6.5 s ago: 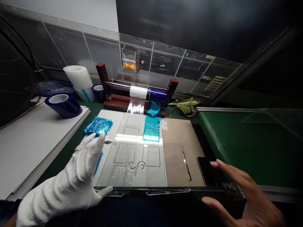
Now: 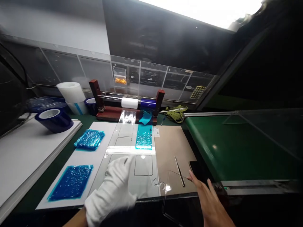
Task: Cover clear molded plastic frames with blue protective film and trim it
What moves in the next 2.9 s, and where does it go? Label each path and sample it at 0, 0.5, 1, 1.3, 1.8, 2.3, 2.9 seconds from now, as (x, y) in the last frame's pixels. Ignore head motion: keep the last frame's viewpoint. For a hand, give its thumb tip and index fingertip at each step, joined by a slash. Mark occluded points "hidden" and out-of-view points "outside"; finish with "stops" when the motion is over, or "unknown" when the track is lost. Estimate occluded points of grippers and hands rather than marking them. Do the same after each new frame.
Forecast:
clear molded plastic frame: (137, 184) (170, 197) (179, 226) outside outside outside outside
slim silver utility knife: (179, 172) (179, 172) (179, 172) (179, 172) (181, 170) outside outside
left hand: (135, 191)/(136, 155) (174, 209)/(168, 183) outside/(178, 205) outside/(183, 225) outside outside unknown
right hand: (188, 223)/(193, 177) outside (259, 226)/(256, 225) (191, 181)/(190, 182) (187, 175)/(183, 174) outside unknown

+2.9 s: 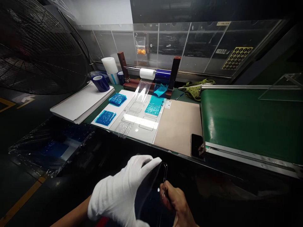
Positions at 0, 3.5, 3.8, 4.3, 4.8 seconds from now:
clear molded plastic frame: (151, 194) (131, 158) (140, 155) (130, 137) (129, 119)
slim silver utility knife: (164, 188) (171, 137) stops
left hand: outside/(160, 158) (125, 155)/(144, 158) (123, 141)/(148, 150) (115, 124)/(135, 128) (107, 121)/(120, 124)
right hand: outside/(162, 206) (190, 177)/(191, 178) (158, 171)/(165, 151) (124, 145)/(130, 119) (122, 120)/(125, 105)

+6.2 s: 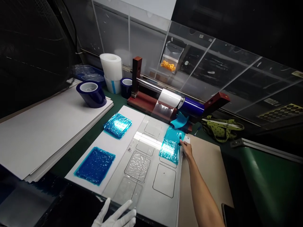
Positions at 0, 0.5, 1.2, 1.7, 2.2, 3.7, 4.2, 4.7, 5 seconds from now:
clear frame with wrinkled film: (129, 191) (129, 191) (129, 191) (129, 191) (129, 191) (134, 181) (151, 179) (164, 177) (164, 177)
blue film-covered frame: (169, 151) (166, 176) (159, 208) stops
slim silver utility knife: (199, 208) (199, 208) (199, 208) (191, 199) (141, 180) (190, 220) outside (188, 222) (168, 192)
blue protective film strip: (176, 131) (177, 142) (176, 149) (176, 144) stops
right hand: (182, 139)/(182, 140) (177, 168)/(181, 161) (198, 209)/(200, 206) (192, 210)/(188, 207) (134, 178)/(133, 181) outside/(189, 222) outside (190, 221)/(186, 221) (160, 188)/(159, 193)

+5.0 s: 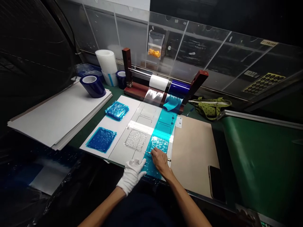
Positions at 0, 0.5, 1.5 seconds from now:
blue film-covered frame: (152, 167) (152, 168) (101, 144)
slim silver utility knife: (160, 156) (184, 170) (172, 152)
left hand: (144, 172)/(145, 160) (138, 173)/(136, 180) (87, 147)/(88, 153)
right hand: (153, 153)/(152, 157) (177, 165)/(177, 170) (172, 156)/(172, 153)

